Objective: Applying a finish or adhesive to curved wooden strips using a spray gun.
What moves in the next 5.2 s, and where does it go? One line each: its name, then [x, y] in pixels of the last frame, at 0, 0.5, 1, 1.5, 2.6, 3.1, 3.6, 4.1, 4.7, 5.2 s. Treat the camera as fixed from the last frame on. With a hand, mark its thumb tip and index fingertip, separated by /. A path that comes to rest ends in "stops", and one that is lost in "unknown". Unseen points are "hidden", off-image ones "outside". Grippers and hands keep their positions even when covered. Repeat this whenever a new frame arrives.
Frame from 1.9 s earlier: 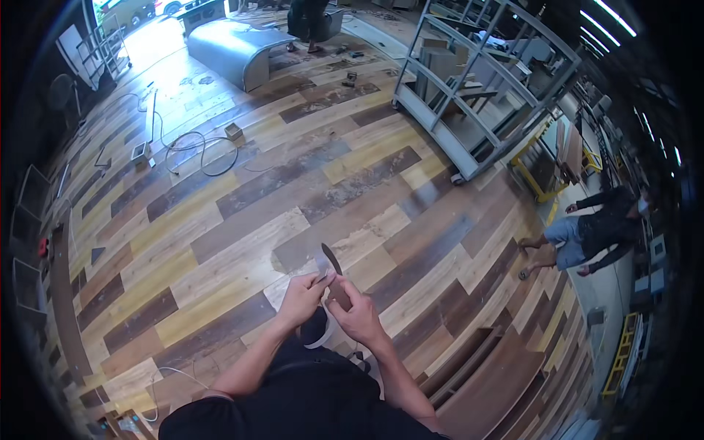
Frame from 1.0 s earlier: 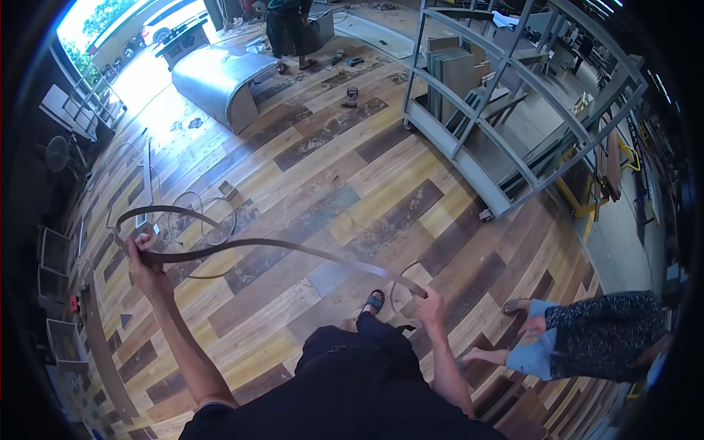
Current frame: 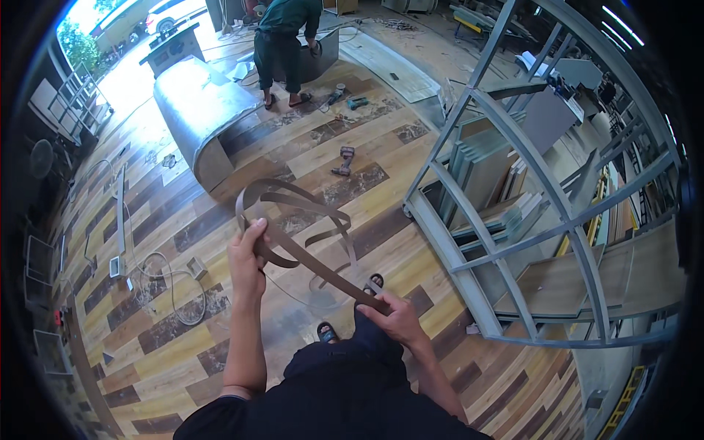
brown edge banding strip: [295, 236] [310, 122] [355, 63] [387, 31] [431, 15] [448, 15] [441, 15] outside outside outside
left hand: [255, 218]/[260, 228] [262, 97]/[274, 101] [359, 59]/[364, 68] [382, 26]/[384, 34] [439, 15]/[437, 20] [454, 14]/[451, 19] [447, 6]/[448, 11] outside outside outside
right hand: [360, 309]/[371, 306] [379, 174]/[391, 184] [373, 76]/[371, 72] [449, 3]/[447, 5] [466, 26]/[464, 27] [474, 38]/[473, 38] [453, 18]/[449, 21] outside/[436, 1] outside outside

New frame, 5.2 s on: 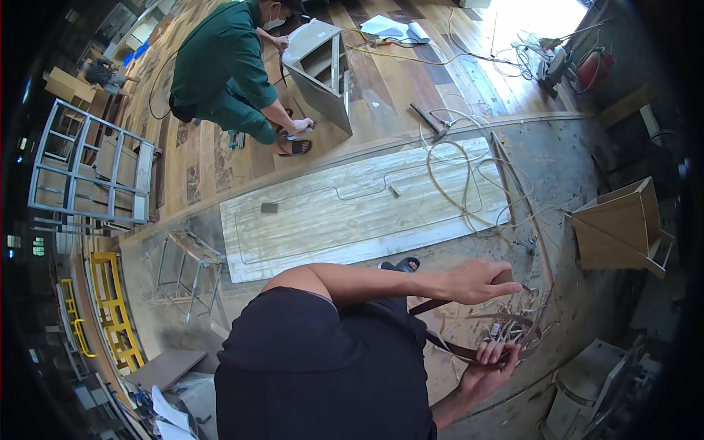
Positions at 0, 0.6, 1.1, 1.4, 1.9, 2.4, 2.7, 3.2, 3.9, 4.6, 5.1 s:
brown edge banding strip: [484, 330] [574, 274] [594, 286] [599, 270] [611, 206] [612, 201] [623, 208] [608, 203] [621, 233] [627, 229] [596, 225]
left hand: [518, 289]/[497, 283] [574, 273]/[558, 266] [600, 260]/[589, 256] [616, 238]/[605, 237] [617, 211]/[607, 211] [623, 200]/[615, 196] [627, 213]/[618, 209] [612, 206]/[609, 211] [616, 141]/[598, 140] [587, 122]/[569, 118] [620, 177]/[605, 186]
right hand: [520, 348]/[508, 348] [577, 291]/[566, 298] [612, 274]/[610, 276] [624, 254]/[622, 257] [615, 216]/[611, 221] [620, 211]/[616, 219] [625, 216]/[620, 224] [611, 244]/[602, 254] [607, 240]/[604, 238] [615, 244]/[612, 248] [569, 240]/[562, 245]

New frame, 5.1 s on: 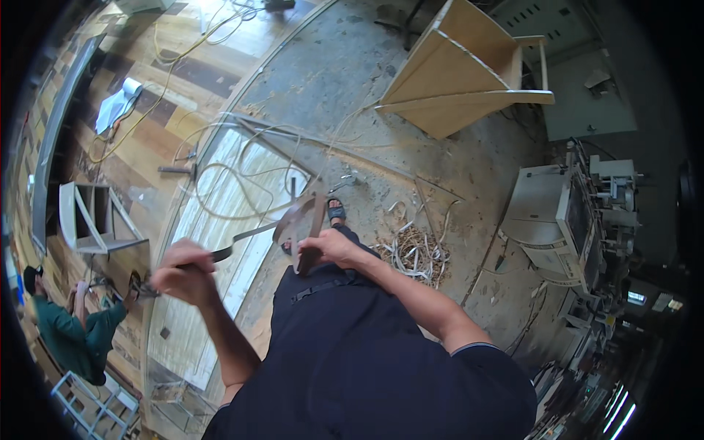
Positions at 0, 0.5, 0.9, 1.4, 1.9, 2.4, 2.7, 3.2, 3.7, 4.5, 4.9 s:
brown edge banding strip: [295, 225] [300, 235] [292, 226] [351, 206] [426, 147] [431, 156] [411, 162] [409, 169] [438, 124] [469, 134] [462, 122]
left hand: [157, 287]/[196, 252] [267, 266]/[271, 276] [287, 266]/[276, 250] [334, 204]/[321, 186] [466, 133]/[444, 107] [423, 142]/[414, 134] [411, 139]/[408, 146] [411, 148]/[428, 165] [454, 128]/[459, 141] [446, 157]/[432, 162] [468, 117]/[462, 133]
right hand: [300, 241]/[299, 248] [326, 221]/[320, 228] [341, 205]/[338, 206] [380, 144]/[362, 138] [456, 112]/[433, 105] [445, 110]/[425, 111] [408, 143]/[394, 124] [424, 164]/[412, 152] [479, 103]/[453, 96] [500, 101]/[490, 103] [489, 95]/[480, 96]

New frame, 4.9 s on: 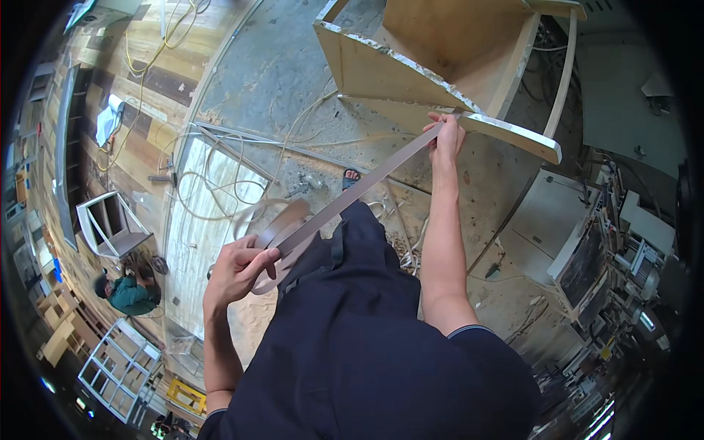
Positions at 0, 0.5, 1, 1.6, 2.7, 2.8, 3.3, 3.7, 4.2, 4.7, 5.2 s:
brown edge banding strip: [313, 220] [308, 185] [313, 193] [321, 193] [397, 195] [391, 194] [426, 183] [422, 181] [413, 177] [418, 182] [431, 168]
left hand: [275, 251]/[271, 270] [257, 206]/[262, 233] [288, 222]/[273, 251] [314, 205]/[329, 209] [406, 155]/[429, 169] [407, 161]/[423, 171] [439, 149]/[453, 156] [438, 147]/[452, 153] [431, 148]/[446, 153] [438, 152]/[452, 158] [452, 109]/[466, 125]
right hand: [444, 115]/[430, 113] [458, 109]/[440, 100] [453, 104]/[439, 100] [459, 109]/[444, 101] [484, 106]/[487, 105] [483, 104]/[488, 106] [490, 101]/[494, 100] [477, 95]/[480, 93] [485, 99]/[490, 98] [488, 100]/[492, 99] [481, 103]/[489, 102]

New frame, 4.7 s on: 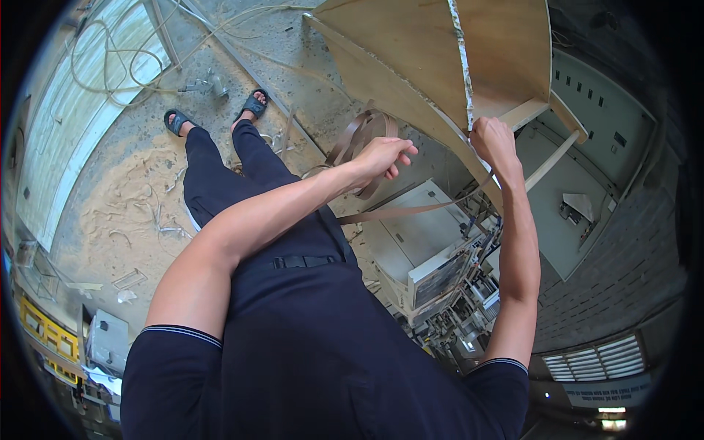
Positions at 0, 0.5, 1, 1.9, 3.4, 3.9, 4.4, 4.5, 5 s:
brown edge banding strip: [363, 154] [378, 146] [367, 143] [274, 106] [253, 98] [233, 68] [247, 64] [242, 64] outside
metal spray gun with cup: [208, 87] [208, 87] [208, 87] [208, 87] [208, 87] [208, 82] [183, 111] [192, 165] [161, 169]
left hand: [409, 143]/[414, 154] [442, 114]/[434, 130] [454, 120]/[450, 130] [274, 52]/[285, 55] [274, 131]/[271, 123] [241, 103]/[247, 86] [217, 96]/[224, 72] [214, 89]/[220, 64] [262, 8]/outside
right hand: [480, 134]/[481, 135] [472, 130]/[476, 134] [459, 131]/[462, 135] [428, 124]/[423, 126] [200, 109]/[199, 113] [207, 80]/[206, 80] [190, 118]/[187, 116] [198, 127]/[196, 122] [165, 200]/[161, 182]

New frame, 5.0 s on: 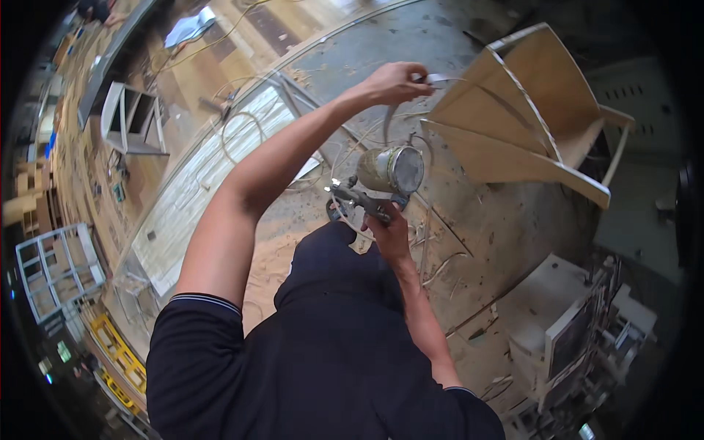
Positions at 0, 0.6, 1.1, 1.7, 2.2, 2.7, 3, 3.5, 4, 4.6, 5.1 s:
brown edge banding strip: [424, 82] [435, 141] [421, 150] [438, 168] stops
metal spray gun with cup: [377, 185] [516, 263] [507, 241] [448, 187] [426, 180] [416, 184] [415, 186] [418, 188] [394, 199] [395, 197] [540, 243]
round metal spray cup lid: [408, 170] [551, 277] [533, 252] [451, 189] [452, 196] [433, 215] [429, 223] [450, 205] [409, 222] [406, 213] [565, 256]
left hand: [432, 93]/[424, 85] [407, 156]/[407, 131] [406, 174]/[398, 152] [472, 235]/[507, 185] [445, 222]/[475, 171] [434, 235]/[441, 186] [432, 242]/[438, 194] [447, 231]/[468, 180] [426, 245]/[446, 178] [431, 220]/[429, 172] [438, 146]/[433, 150]
right hand: [368, 217]/[366, 205] [484, 274]/[490, 259] [473, 247]/[475, 240] [414, 223]/[436, 204] [396, 223]/[418, 199] [380, 223]/[403, 203] [379, 223]/[400, 210] [383, 231]/[401, 212] [385, 229]/[394, 213] [383, 229]/[393, 210] [511, 234]/[501, 236]

